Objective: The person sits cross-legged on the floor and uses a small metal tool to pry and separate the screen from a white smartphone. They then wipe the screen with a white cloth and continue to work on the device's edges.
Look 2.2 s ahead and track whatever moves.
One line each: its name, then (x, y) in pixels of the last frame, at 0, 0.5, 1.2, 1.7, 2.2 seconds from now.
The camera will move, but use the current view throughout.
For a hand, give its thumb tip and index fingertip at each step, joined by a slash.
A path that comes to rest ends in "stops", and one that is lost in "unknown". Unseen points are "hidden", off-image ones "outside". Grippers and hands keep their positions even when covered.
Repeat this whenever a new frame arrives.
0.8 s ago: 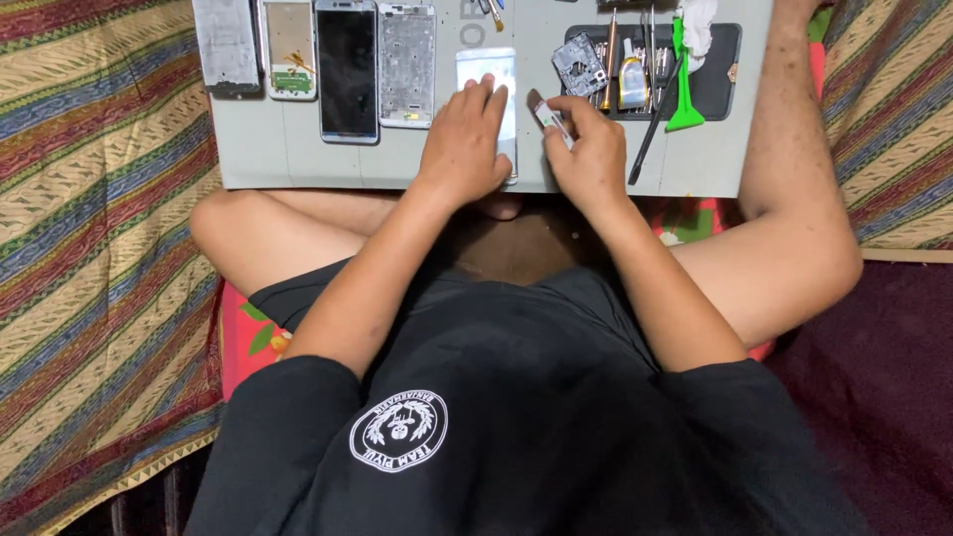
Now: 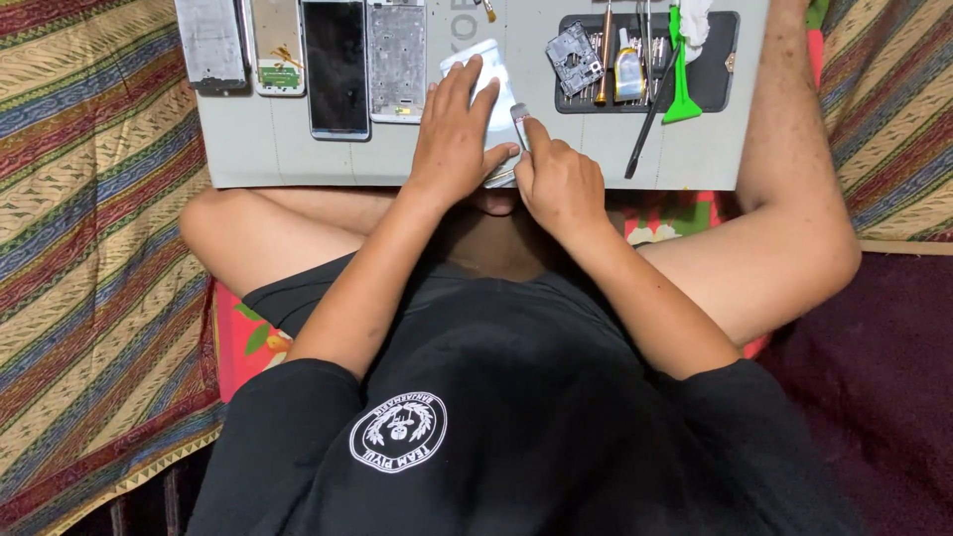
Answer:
right hand: (531, 156)/(534, 116) (521, 151)/(533, 118) (531, 145)/(541, 111) (548, 143)/(540, 109) (549, 143)/(544, 110)

